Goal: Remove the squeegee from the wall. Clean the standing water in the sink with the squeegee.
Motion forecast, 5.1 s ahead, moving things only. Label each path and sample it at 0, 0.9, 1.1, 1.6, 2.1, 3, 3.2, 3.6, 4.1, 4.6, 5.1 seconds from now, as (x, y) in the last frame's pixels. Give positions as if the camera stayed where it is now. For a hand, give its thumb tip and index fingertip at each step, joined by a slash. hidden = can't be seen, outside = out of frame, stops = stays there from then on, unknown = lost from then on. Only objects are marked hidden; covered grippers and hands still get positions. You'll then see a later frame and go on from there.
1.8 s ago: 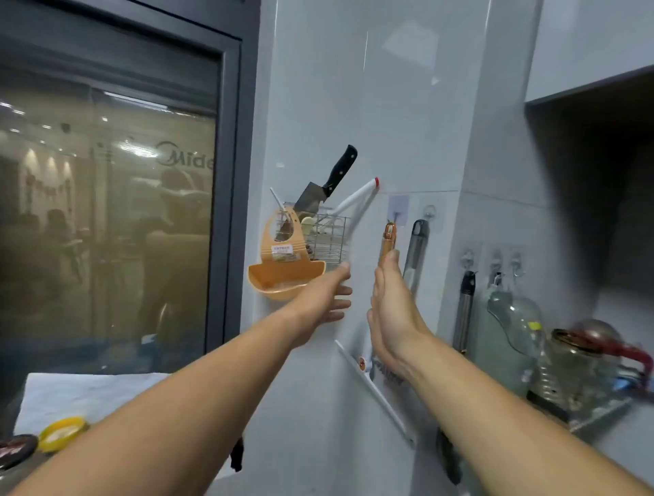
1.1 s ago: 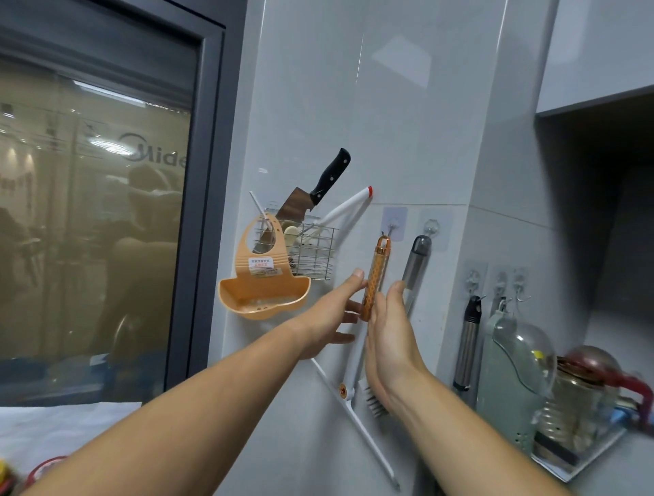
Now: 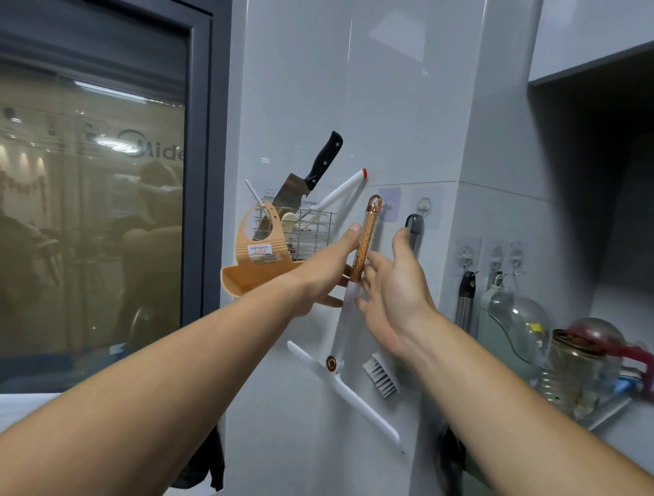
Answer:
white squeegee with copper handle: (349, 302) (290, 454) outside outside outside outside outside outside outside outside outside
left hand: (360, 222)/(379, 252) (300, 421)/(304, 399) outside/(304, 495) outside outside outside outside outside outside outside outside
right hand: (396, 228)/(350, 243) (373, 361)/(321, 390) (355, 420)/(321, 487) outside outside outside outside outside outside outside outside

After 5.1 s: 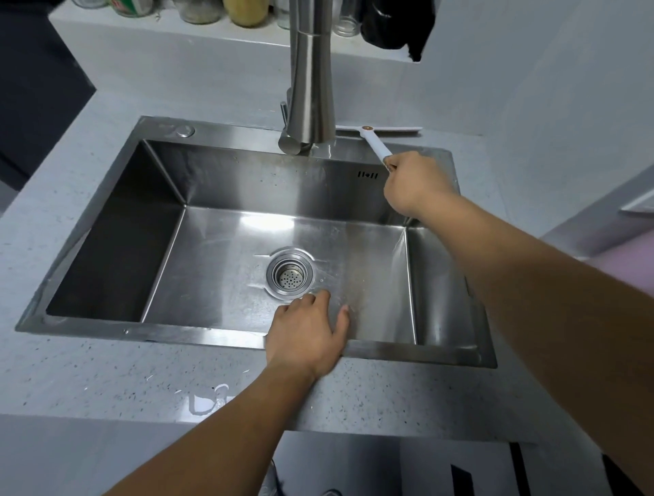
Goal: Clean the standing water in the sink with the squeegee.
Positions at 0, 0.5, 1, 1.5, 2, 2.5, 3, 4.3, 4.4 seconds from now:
white squeegee with copper handle: (379, 147) (401, 188) (440, 172) (457, 148) (457, 200) (471, 205) (452, 280) (311, 295) (265, 270)
left hand: (345, 306)/(329, 302) (344, 306)/(328, 300) (344, 307)/(328, 299) (345, 307)/(329, 300) (344, 306)/(328, 300) (348, 309)/(334, 303) (349, 314)/(337, 308) (218, 293)/(220, 283) (167, 282)/(168, 273)
right hand: (398, 176)/(389, 164) (434, 213)/(418, 200) (448, 211)/(440, 200) (462, 177)/(455, 167) (468, 237)/(454, 232) (490, 244)/(474, 233) (457, 332)/(448, 313) (350, 355)/(334, 323) (301, 333)/(281, 301)

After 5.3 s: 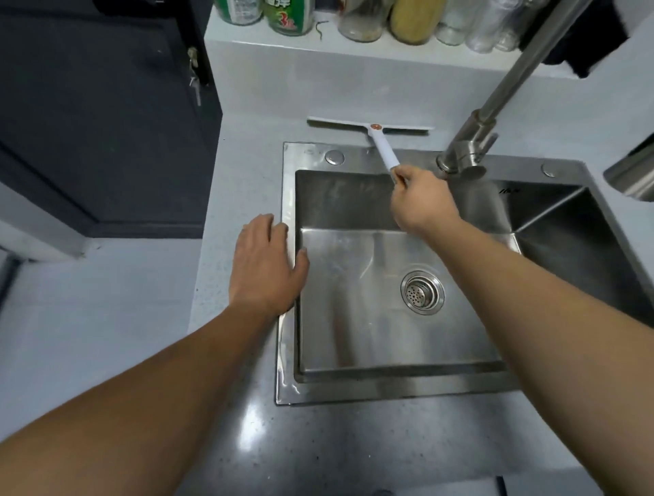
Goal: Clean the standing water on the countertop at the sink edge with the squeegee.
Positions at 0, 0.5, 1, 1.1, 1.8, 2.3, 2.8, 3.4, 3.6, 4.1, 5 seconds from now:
white squeegee with copper handle: (386, 151) (409, 183) (381, 188) (391, 201) (297, 170) (343, 175) (284, 181) (341, 225) (276, 198) (358, 274) (339, 302)
left hand: (300, 248)/(282, 235) (301, 248)/(283, 233) (300, 247)/(285, 233) (300, 247)/(285, 230) (246, 245)/(231, 225) (238, 244)/(213, 212) (217, 239)/(190, 211) (207, 283)/(187, 273) (203, 293)/(200, 288) (186, 300)/(209, 304) (178, 319)/(188, 296)
right hand: (399, 181)/(390, 169) (435, 223)/(421, 203) (406, 228)/(392, 217) (422, 245)/(406, 226) (329, 202)/(318, 188) (387, 222)/(375, 193) (322, 205)/(314, 190) (406, 257)/(384, 234) (322, 215)/(307, 205) (434, 297)/(406, 279) (411, 343)/(385, 317)

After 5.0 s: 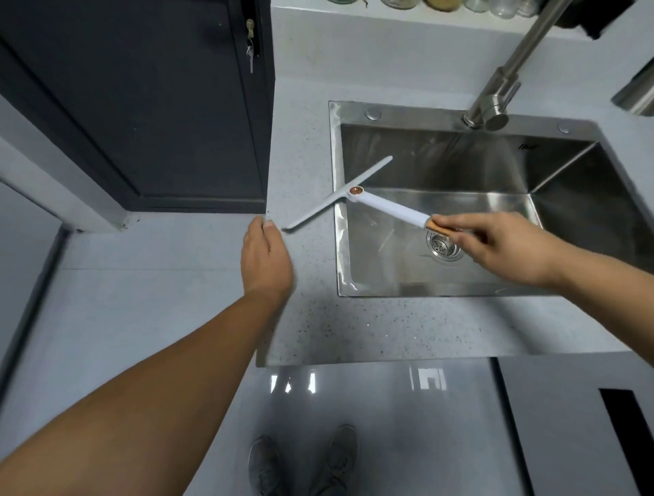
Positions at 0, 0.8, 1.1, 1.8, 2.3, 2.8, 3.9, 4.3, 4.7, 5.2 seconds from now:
white squeegee with copper handle: (393, 209) (363, 226) (418, 265) (401, 258) (501, 284) (419, 279) (573, 247) (594, 267) (646, 219) (628, 261)
left hand: (264, 224)/(262, 217) (277, 254)/(259, 246) (270, 255)/(270, 254) (282, 285)/(269, 293) (297, 284)/(270, 281) (290, 269)/(274, 266) (428, 263)/(409, 256) (461, 268)/(436, 260) (501, 269)/(469, 261) (504, 262)/(466, 255)
right hand: (454, 235)/(432, 219) (416, 259)/(399, 236) (485, 309)/(463, 281) (466, 281)/(440, 263) (597, 306)/(563, 282) (481, 269)/(473, 276) (638, 227)/(621, 235) (650, 254)/(638, 261) outside outside

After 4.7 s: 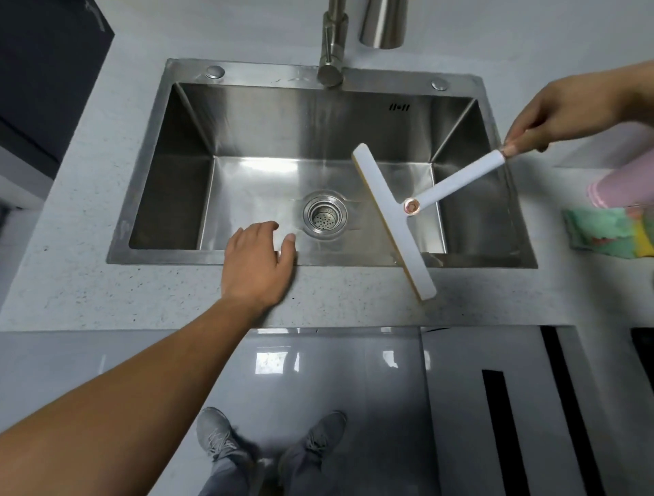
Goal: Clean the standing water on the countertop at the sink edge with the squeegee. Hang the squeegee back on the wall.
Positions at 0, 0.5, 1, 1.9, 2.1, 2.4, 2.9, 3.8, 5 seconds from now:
white squeegee with copper handle: (458, 180) (414, 226) (464, 208) (501, 191) (510, 162) (505, 115) (514, 154) outside hidden
left hand: (289, 235)/(277, 228) (286, 227)/(269, 221) (327, 220)/(304, 214) (377, 216)/(361, 223) (378, 217)/(362, 222) (380, 219)/(361, 217) (386, 215)/(366, 208) outside unknown
right hand: (503, 151)/(505, 154) (450, 199)/(459, 205) (494, 185)/(495, 185) (526, 166)/(525, 162) (534, 134)/(533, 127) (532, 78)/(541, 66) (570, 123)/(569, 130) outside unknown

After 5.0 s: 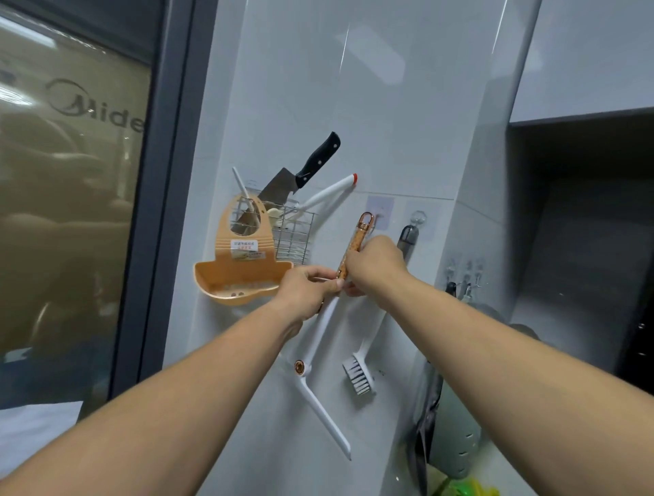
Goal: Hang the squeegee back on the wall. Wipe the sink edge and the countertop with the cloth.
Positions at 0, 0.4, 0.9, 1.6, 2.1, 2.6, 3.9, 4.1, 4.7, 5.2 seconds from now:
white squeegee with copper handle: (322, 324) (335, 330) (340, 333) (346, 378) hidden hidden hidden hidden hidden hidden
left hand: (343, 286)/(338, 279) (352, 290)/(350, 287) (347, 299)/(349, 296) outside outside outside outside outside outside outside
right hand: (351, 257)/(349, 266) (357, 250)/(352, 257) (349, 256)/(346, 271) outside outside outside outside outside outside outside

